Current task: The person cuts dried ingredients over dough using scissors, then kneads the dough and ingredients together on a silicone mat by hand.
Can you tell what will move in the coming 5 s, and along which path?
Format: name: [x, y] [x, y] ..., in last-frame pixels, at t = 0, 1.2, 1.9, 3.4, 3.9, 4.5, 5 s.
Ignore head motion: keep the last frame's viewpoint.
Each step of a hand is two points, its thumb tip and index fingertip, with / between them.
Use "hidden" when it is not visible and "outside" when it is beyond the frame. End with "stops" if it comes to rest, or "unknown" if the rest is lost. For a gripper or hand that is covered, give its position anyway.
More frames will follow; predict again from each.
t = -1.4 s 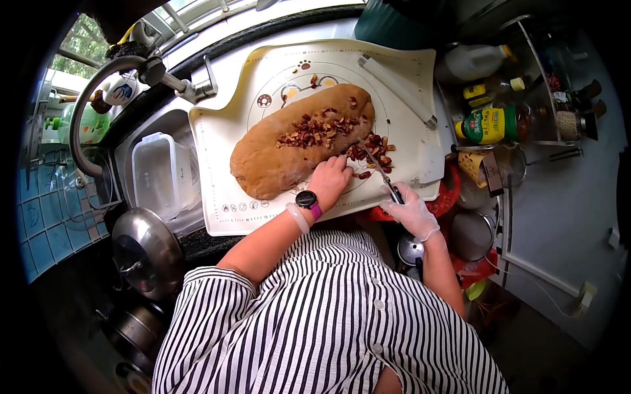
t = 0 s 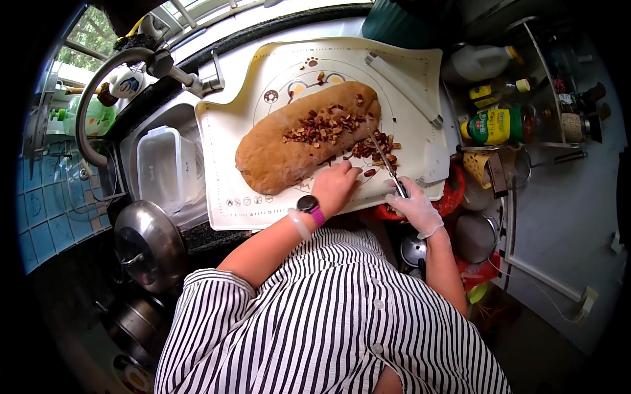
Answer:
black-handled kitchen scissors: [392, 173] [392, 188] [367, 185] [381, 183] [369, 170] [360, 168] [395, 166]
pecans and dried fruit pieces: [377, 152] [355, 161] [336, 160] [353, 150] [337, 144] [331, 140] [376, 150]
left hand: [356, 184]/[358, 173] [353, 168]/[350, 170] [335, 162]/[332, 170] [351, 153]/[347, 150] [336, 150]/[333, 146] [330, 145]/[325, 151] [339, 156]/[338, 146]
right hand: [388, 198]/[391, 190] [389, 214]/[394, 199] [373, 204]/[376, 194] [380, 207]/[384, 199] [369, 192]/[374, 188] [364, 189]/[368, 185] [391, 191]/[390, 182]

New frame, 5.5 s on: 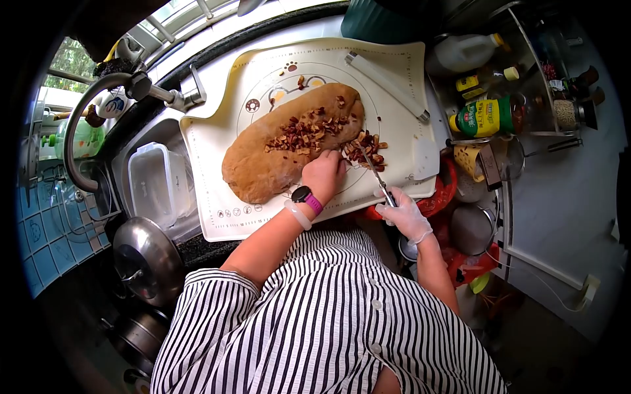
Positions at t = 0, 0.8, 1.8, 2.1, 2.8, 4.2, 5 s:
black-handled kitchen scissors: [382, 183] [367, 176] [376, 168] [402, 158] [405, 164] [366, 159] [360, 161]
pecans and dried fruit pieces: [365, 151] [331, 151] [318, 147] [381, 154] [381, 154] [323, 138] [320, 139]
left hand: [343, 163]/[338, 160] [319, 162]/[325, 153] [323, 153]/[322, 148] [371, 141]/[365, 134] [371, 144]/[371, 140] [331, 144]/[313, 135] [319, 144]/[301, 135]
right hand: [379, 206]/[378, 196] [365, 198]/[368, 190] [381, 186]/[379, 175] [404, 181]/[399, 171] [405, 186]/[402, 177] [380, 183]/[375, 160] [371, 182]/[366, 161]

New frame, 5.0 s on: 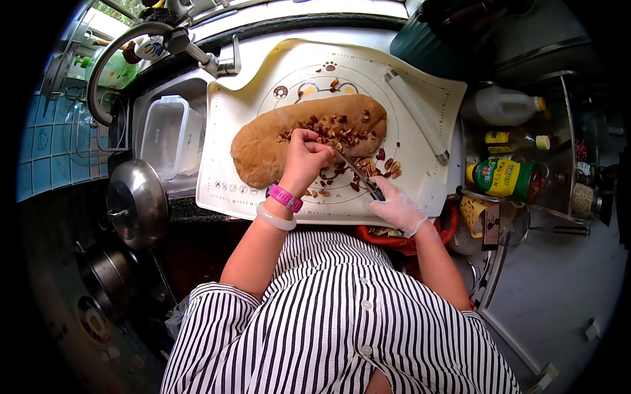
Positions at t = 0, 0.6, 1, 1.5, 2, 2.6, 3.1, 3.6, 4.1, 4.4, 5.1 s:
black-handled kitchen scissors: [365, 179] [362, 179] [359, 181] [408, 180] [421, 194] [407, 192] [372, 177] [364, 177] [359, 179] [389, 172] [426, 197]
pecans and dried fruit pieces: [332, 146] [332, 147] [323, 148] [388, 174] [397, 168] [375, 153] [332, 144] [329, 150] [327, 150] [361, 173] [386, 182]
left hand: [330, 150]/[316, 136] [328, 148]/[312, 136] [321, 153]/[312, 140] [383, 168]/[379, 156] [396, 176]/[393, 165] [375, 157]/[364, 133] [343, 158]/[324, 129] [328, 156]/[309, 127] [328, 160]/[304, 123] [322, 153]/[330, 140] [389, 181]/[389, 176]
right hand: [368, 203]/[372, 181] [365, 200]/[367, 184] [366, 204]/[371, 189] [404, 203]/[404, 191] [414, 216]/[415, 206] [403, 214]/[407, 201] [380, 201]/[380, 180] [372, 199]/[372, 176] [367, 201]/[368, 187] [384, 193]/[383, 177] [417, 222]/[416, 207]

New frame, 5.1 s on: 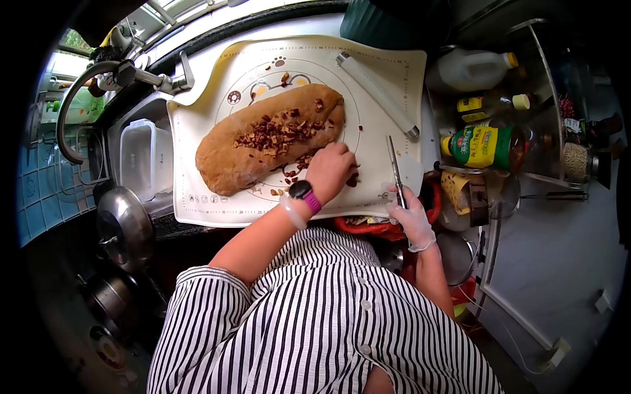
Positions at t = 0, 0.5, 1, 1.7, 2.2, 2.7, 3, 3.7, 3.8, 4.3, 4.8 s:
black-handled kitchen scissors: [397, 179] [388, 178] [383, 178] [330, 164] [321, 154] [313, 157] [314, 155] [314, 156] [315, 157] [306, 168] [303, 171]
pecans and dried fruit pieces: [351, 169] [346, 159] [339, 147] [286, 138] [284, 134] [286, 133] [283, 133] [276, 137] [276, 136] [273, 138] [272, 139]
left hand: [353, 168]/[352, 163] [347, 182]/[353, 167] [338, 153]/[334, 144] [291, 149]/[278, 137] [282, 140]/[274, 131] [281, 136]/[280, 133] [279, 135]/[279, 132] [274, 140]/[272, 133] [272, 140]/[272, 135] [264, 135]/[266, 134] [264, 140]/[267, 139]
right hand: [390, 207]/[388, 191] [383, 205]/[380, 189] [379, 205]/[377, 187] [335, 192]/[332, 172] [328, 179]/[323, 171] [317, 183]/[314, 174] [317, 180]/[319, 173] [317, 179]/[320, 172] [316, 179]/[320, 174] [304, 191]/[301, 184] [299, 191]/[301, 188]

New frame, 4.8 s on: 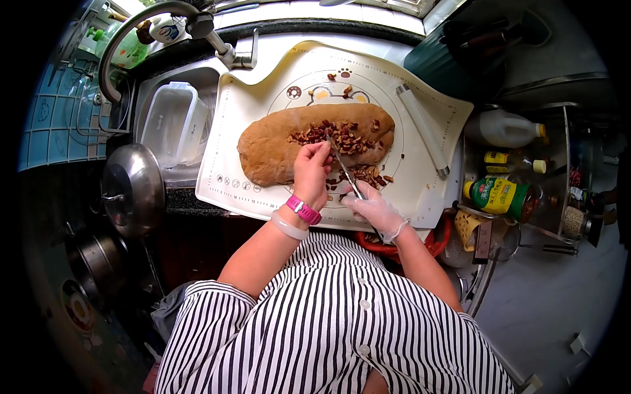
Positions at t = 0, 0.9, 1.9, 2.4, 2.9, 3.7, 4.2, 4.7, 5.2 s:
black-handled kitchen scissors: [352, 182] [359, 179] [351, 181] [347, 183] [350, 182] [354, 177] [347, 179] [353, 182] [408, 186]
pecans and dried fruit pieces: [329, 145] [330, 145] [317, 150] [309, 157] [313, 152] [307, 144] [315, 147] [319, 150] [374, 181]
left hand: [325, 143]/[326, 143] [322, 151]/[325, 141] [320, 161]/[309, 122] [317, 169]/[299, 124] [310, 157]/[298, 118] [302, 147]/[300, 126] [317, 153]/[310, 133] [321, 157]/[304, 122] [360, 177]/[359, 169]
right hand: [346, 199]/[345, 197] [355, 201]/[356, 197] [354, 204]/[356, 184] [355, 204]/[358, 189] [356, 201]/[358, 191] [352, 198]/[356, 191] [345, 198]/[350, 190] [352, 197]/[355, 190] [399, 201]/[395, 196]

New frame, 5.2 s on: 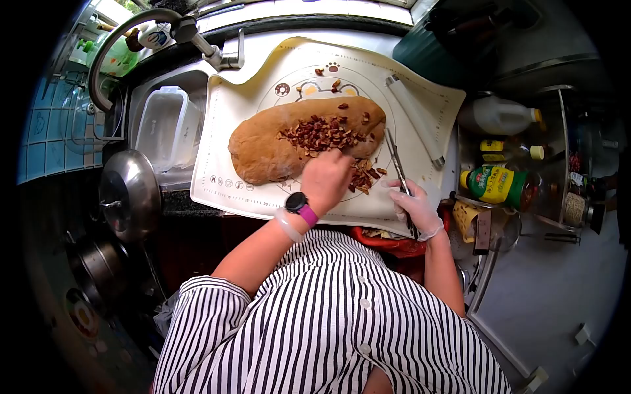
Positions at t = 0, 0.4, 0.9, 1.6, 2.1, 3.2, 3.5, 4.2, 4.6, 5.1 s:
black-handled kitchen scissors: [401, 177] [409, 190] [388, 189] [369, 175] [366, 178] [403, 238] [407, 233] [382, 182] [379, 180] [398, 175]
pecans and dried fruit pieces: [362, 175] [362, 175] [363, 154] [338, 145] [335, 148] [372, 173] [372, 173] [361, 156] [355, 155] [369, 177]
left hand: [350, 171]/[350, 162] [372, 169]/[361, 164] [359, 157]/[359, 156] [336, 148]/[340, 151] [335, 149]/[338, 155] [373, 176]/[376, 170] [368, 168]/[367, 163] [359, 157]/[359, 159] [353, 152]/[352, 157] [358, 173]/[365, 164]
right hand: [393, 193]/[388, 188] [400, 208]/[394, 201] [387, 211]/[388, 194] [369, 198]/[367, 183] [368, 198]/[369, 180] [400, 266]/[384, 236] [405, 262]/[390, 246] [384, 210]/[383, 203] [383, 207]/[381, 200] [396, 204]/[392, 195]

